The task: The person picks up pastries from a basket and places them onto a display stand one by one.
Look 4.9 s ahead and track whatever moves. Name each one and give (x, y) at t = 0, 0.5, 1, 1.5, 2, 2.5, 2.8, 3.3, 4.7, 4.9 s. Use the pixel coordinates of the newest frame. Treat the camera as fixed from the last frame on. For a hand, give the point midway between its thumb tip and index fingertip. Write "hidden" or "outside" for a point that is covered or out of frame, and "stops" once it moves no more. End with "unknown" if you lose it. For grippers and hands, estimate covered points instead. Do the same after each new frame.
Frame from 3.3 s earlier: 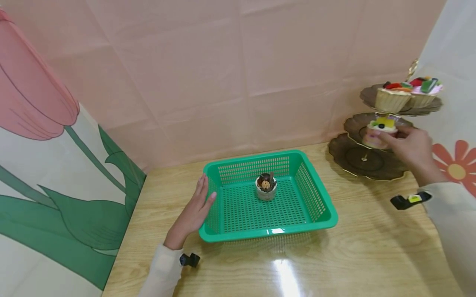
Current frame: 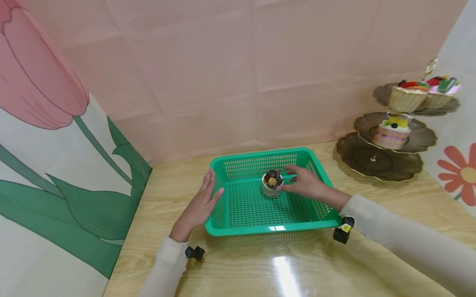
small cake with chocolate and cookie topping: (273, 184) (273, 184) (271, 183) (271, 183) (271, 184) (272, 185) (274, 186) (278, 195) (342, 176) (360, 171)
right hand: (290, 177) (288, 176) (285, 176) (284, 180) (284, 181) (284, 184) (284, 185) (289, 194) (356, 175) (374, 171)

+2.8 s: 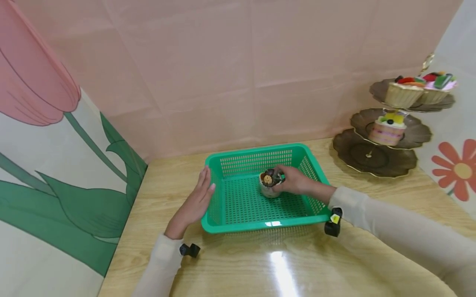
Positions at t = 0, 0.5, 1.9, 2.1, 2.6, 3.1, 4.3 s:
small cake with chocolate and cookie topping: (270, 183) (274, 192) (338, 173) (356, 168) (406, 157) (438, 140) (420, 124)
right hand: (280, 182) (285, 191) (352, 172) (369, 167) (418, 158) (448, 138) (426, 119)

